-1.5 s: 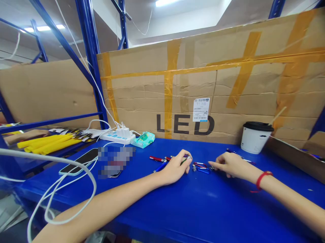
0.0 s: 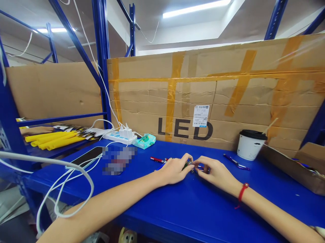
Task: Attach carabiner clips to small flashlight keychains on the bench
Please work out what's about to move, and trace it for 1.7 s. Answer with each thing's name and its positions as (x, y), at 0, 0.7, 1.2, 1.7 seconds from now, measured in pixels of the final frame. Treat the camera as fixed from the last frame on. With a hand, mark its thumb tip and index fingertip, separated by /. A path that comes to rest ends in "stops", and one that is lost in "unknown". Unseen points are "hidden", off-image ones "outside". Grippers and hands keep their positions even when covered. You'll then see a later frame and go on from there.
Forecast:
small green flashlight keychain: (186, 164) (184, 163) (190, 170) (188, 165)
right hand: (198, 169)/(193, 169) (196, 170)/(193, 171) (192, 173)/(188, 170) (191, 176)/(185, 172)

